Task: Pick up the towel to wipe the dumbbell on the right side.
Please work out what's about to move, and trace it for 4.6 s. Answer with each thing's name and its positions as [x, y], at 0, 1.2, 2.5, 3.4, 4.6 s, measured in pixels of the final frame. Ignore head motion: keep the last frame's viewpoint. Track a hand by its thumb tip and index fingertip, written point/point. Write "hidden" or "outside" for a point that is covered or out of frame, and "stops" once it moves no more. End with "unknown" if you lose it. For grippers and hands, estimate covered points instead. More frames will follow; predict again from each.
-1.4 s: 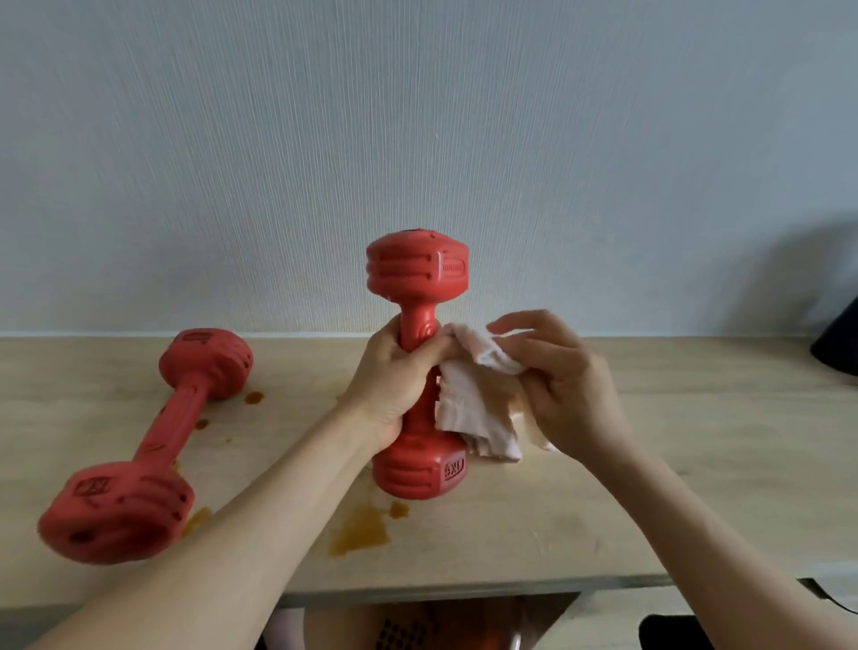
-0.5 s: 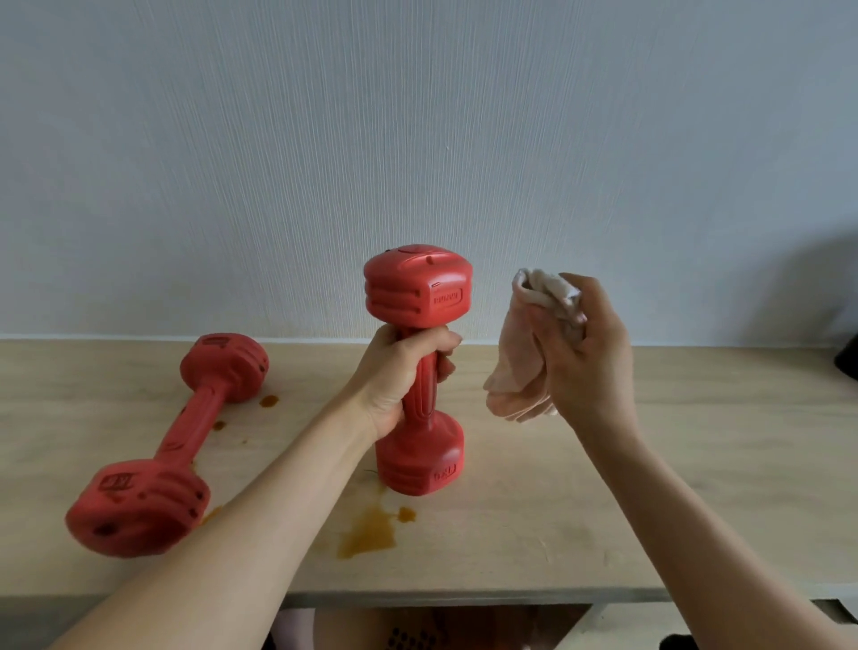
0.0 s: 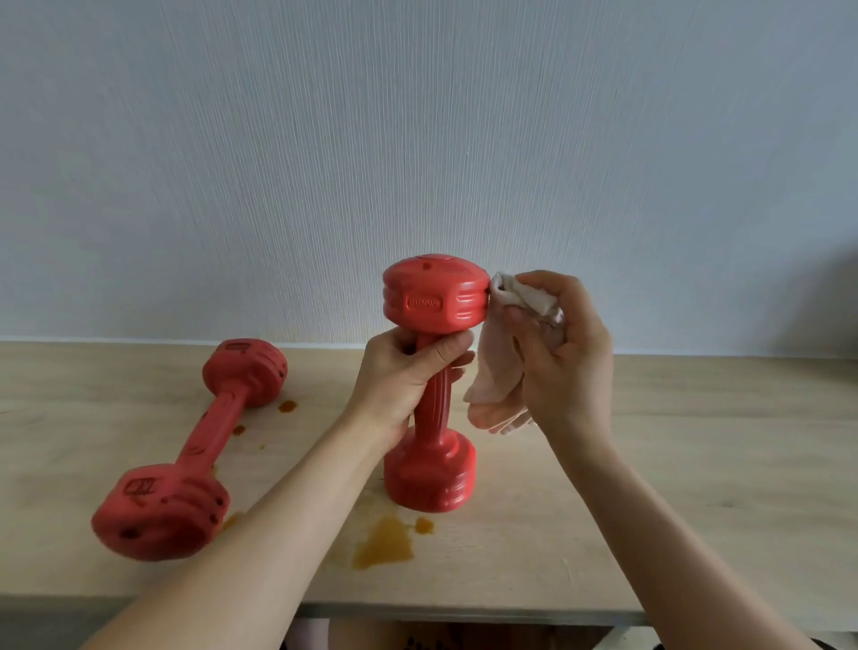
red dumbbell: [432, 391] [443, 398] [442, 401] [429, 406] [418, 407]
white towel: [504, 355] [510, 316] [494, 340] [511, 376] [499, 388]
left hand: [469, 341]/[465, 332] [465, 343]/[475, 331] [474, 348]/[470, 356] [458, 352]/[462, 356] [450, 357]/[448, 369]
right hand: [509, 298]/[518, 283] [467, 329]/[430, 300] [504, 317]/[461, 302] [497, 295]/[490, 292] [480, 311]/[486, 320]

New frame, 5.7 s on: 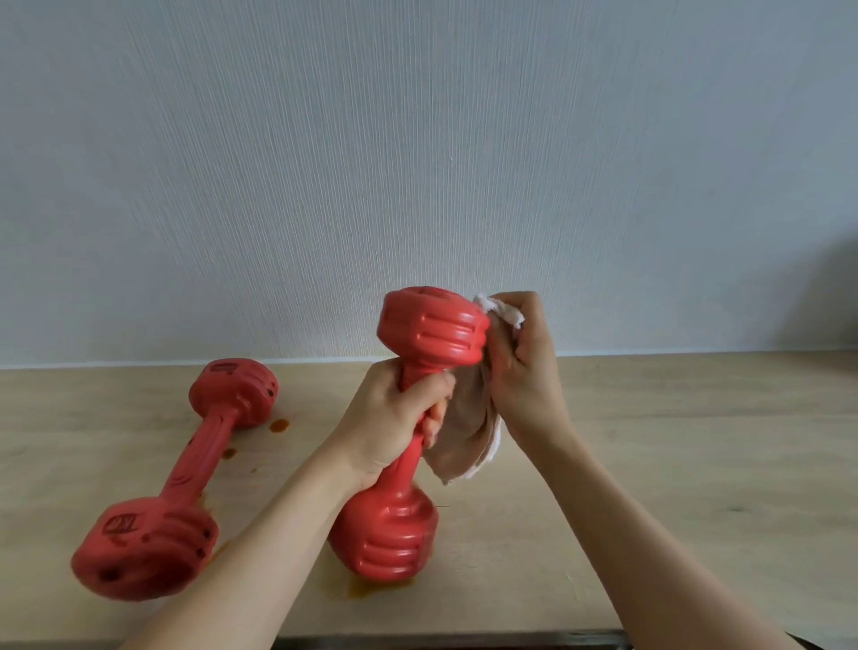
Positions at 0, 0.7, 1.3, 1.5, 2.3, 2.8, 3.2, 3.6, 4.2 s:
white towel: [472, 395] [470, 330] [450, 331] [486, 388] [495, 389] [486, 400] [499, 404] [493, 409] [483, 398]
left hand: [461, 383]/[447, 407] [436, 360]/[434, 380] [438, 360]/[437, 379] [439, 362]/[439, 383] [433, 364]/[431, 385] [436, 368]/[433, 388] [436, 368]/[432, 387] [437, 372]/[434, 391] [436, 377]/[435, 391]
right hand: [482, 307]/[483, 311] [478, 324]/[451, 295] [467, 313]/[434, 303] [489, 342]/[465, 315] [466, 304]/[471, 298] [446, 317]/[451, 316] [459, 321]/[466, 316] [478, 328]/[478, 326] [481, 317]/[479, 315]

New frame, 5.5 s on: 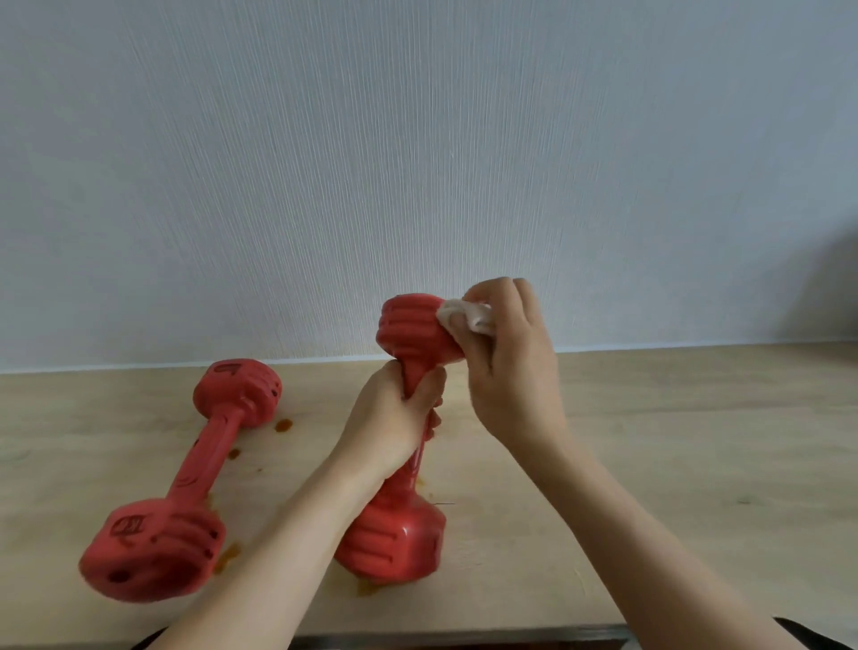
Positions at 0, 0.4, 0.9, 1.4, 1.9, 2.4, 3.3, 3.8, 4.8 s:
red dumbbell: [408, 440] [414, 438] [415, 439] [394, 426] [393, 423] [400, 423] [400, 418] [381, 416] [388, 418]
white towel: [469, 324] [475, 379] [477, 387] [477, 330] [473, 324] [497, 415] [494, 413] [484, 389] [460, 345]
left hand: [437, 366]/[436, 390] [441, 376]/[438, 396] [450, 381]/[439, 406] [426, 358]/[428, 373] [421, 358]/[423, 389] [431, 363]/[426, 392] [429, 362]/[427, 390] [418, 349]/[418, 364] [423, 353]/[421, 383]
right hand: [454, 308]/[463, 310] [478, 290]/[485, 299] [486, 288]/[496, 301] [465, 320]/[467, 310] [468, 312]/[472, 317] [481, 330]/[476, 324] [471, 334]/[467, 332] [460, 316]/[473, 320] [466, 343]/[455, 335]

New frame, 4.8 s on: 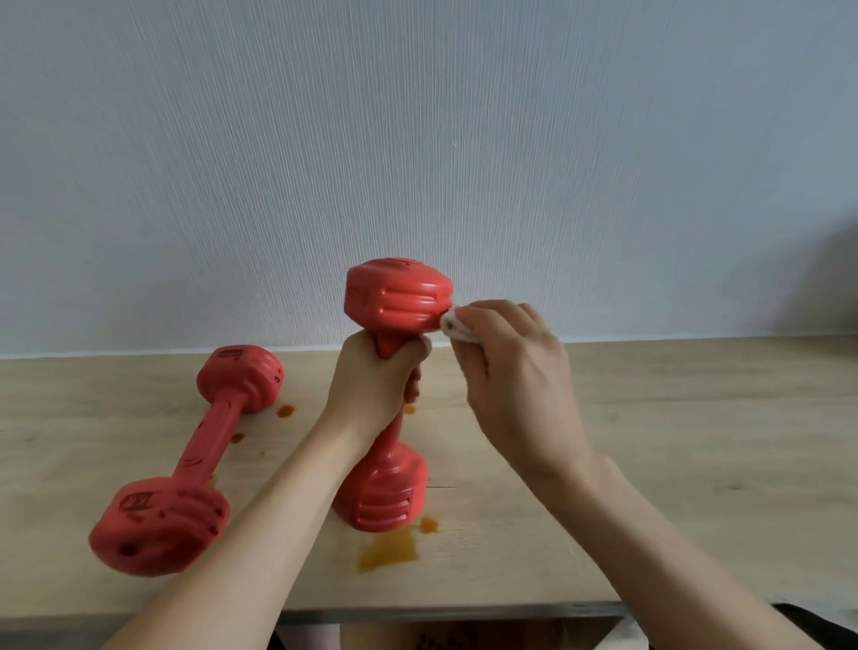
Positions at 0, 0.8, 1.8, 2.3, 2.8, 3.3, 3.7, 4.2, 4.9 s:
red dumbbell: [389, 402] [407, 411] [397, 405] [389, 400] [396, 401] [409, 412] [405, 420] [405, 411] [422, 402]
white towel: [460, 331] [503, 430] [475, 404] [447, 286] [498, 375] [531, 325] [511, 383] [461, 308] [517, 397]
left hand: [423, 339]/[422, 368] [460, 373]/[449, 393] [426, 344]/[428, 368] [427, 337]/[420, 372] [434, 359]/[420, 381] [461, 374]/[445, 384] [461, 382]/[443, 389] [474, 375]/[444, 387] [496, 372]/[466, 382]
right hand: [467, 329]/[456, 321] [490, 344]/[484, 346] [472, 315]/[460, 336] [449, 277]/[434, 265] [484, 290]/[472, 298] [530, 249]/[501, 263] [471, 272]/[436, 282] [482, 311]/[453, 293] [529, 268]/[479, 303]

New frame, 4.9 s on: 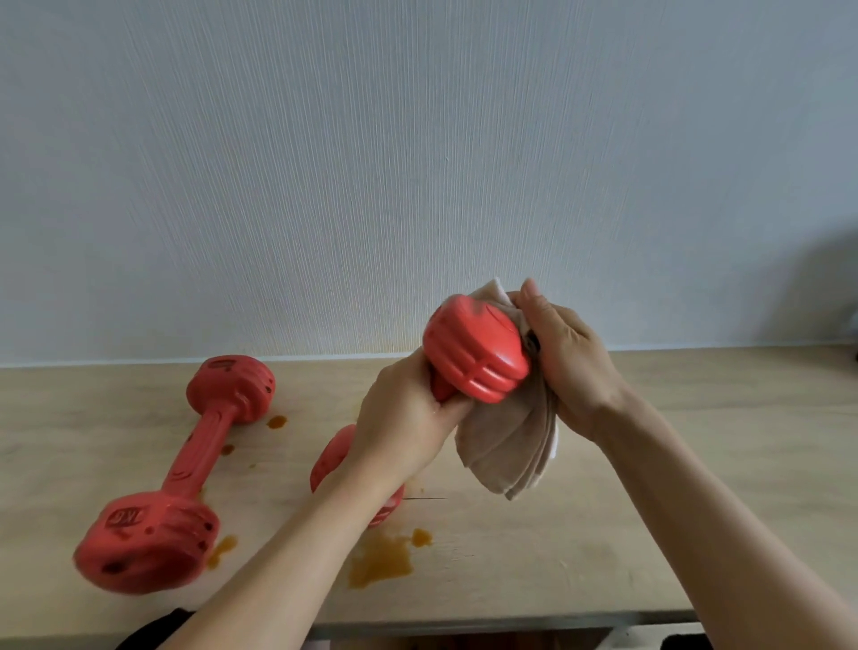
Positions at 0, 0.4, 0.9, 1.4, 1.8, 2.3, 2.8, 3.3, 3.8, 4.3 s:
red dumbbell: [416, 414] [396, 400] [398, 406] [395, 409] [402, 415] [405, 418] [409, 421] [405, 389] [403, 397] [405, 396]
white towel: [509, 409] [517, 372] [409, 308] [352, 304] [429, 320] [457, 337] [452, 342] [442, 323] [450, 327] [438, 330]
left hand: [489, 384]/[459, 394] [433, 343]/[427, 357] [426, 365]/[409, 356] [421, 371]/[416, 386] [431, 384]/[425, 369] [431, 385]/[424, 379] [436, 401]/[434, 388] [419, 410]/[391, 393] [428, 429]/[420, 395] [415, 409]/[392, 394]
right hand: [521, 282]/[472, 316] [532, 278]/[499, 295] [423, 335]/[412, 263] [359, 322]/[346, 281] [420, 332]/[440, 273] [432, 352]/[459, 278] [421, 347]/[449, 277] [412, 341]/[443, 269] [413, 331]/[458, 271] [400, 344]/[440, 280]

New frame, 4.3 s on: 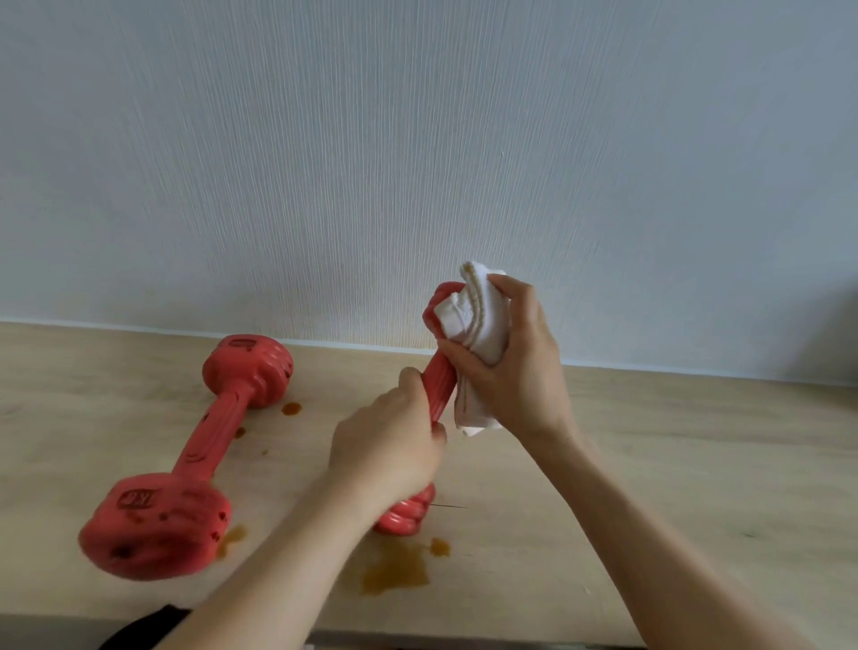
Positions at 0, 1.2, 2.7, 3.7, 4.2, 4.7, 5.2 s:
red dumbbell: [434, 398] [443, 393] [445, 382] [445, 385] [486, 410] [473, 404] [464, 403]
white towel: [477, 332] [494, 321] [522, 388] [541, 386] [584, 351] [550, 341] [539, 352]
left hand: [443, 412]/[421, 394] [474, 429]/[443, 397] [479, 408]/[450, 393] [469, 418]/[447, 392] [496, 450]/[479, 418] [490, 429]/[467, 415] [489, 437]/[477, 409]
right hand: [436, 343]/[484, 280] [453, 336]/[506, 273] [511, 353]/[512, 351] [536, 317]/[518, 334] [545, 264]/[524, 300] [539, 260]/[563, 309] [550, 270]/[535, 300]

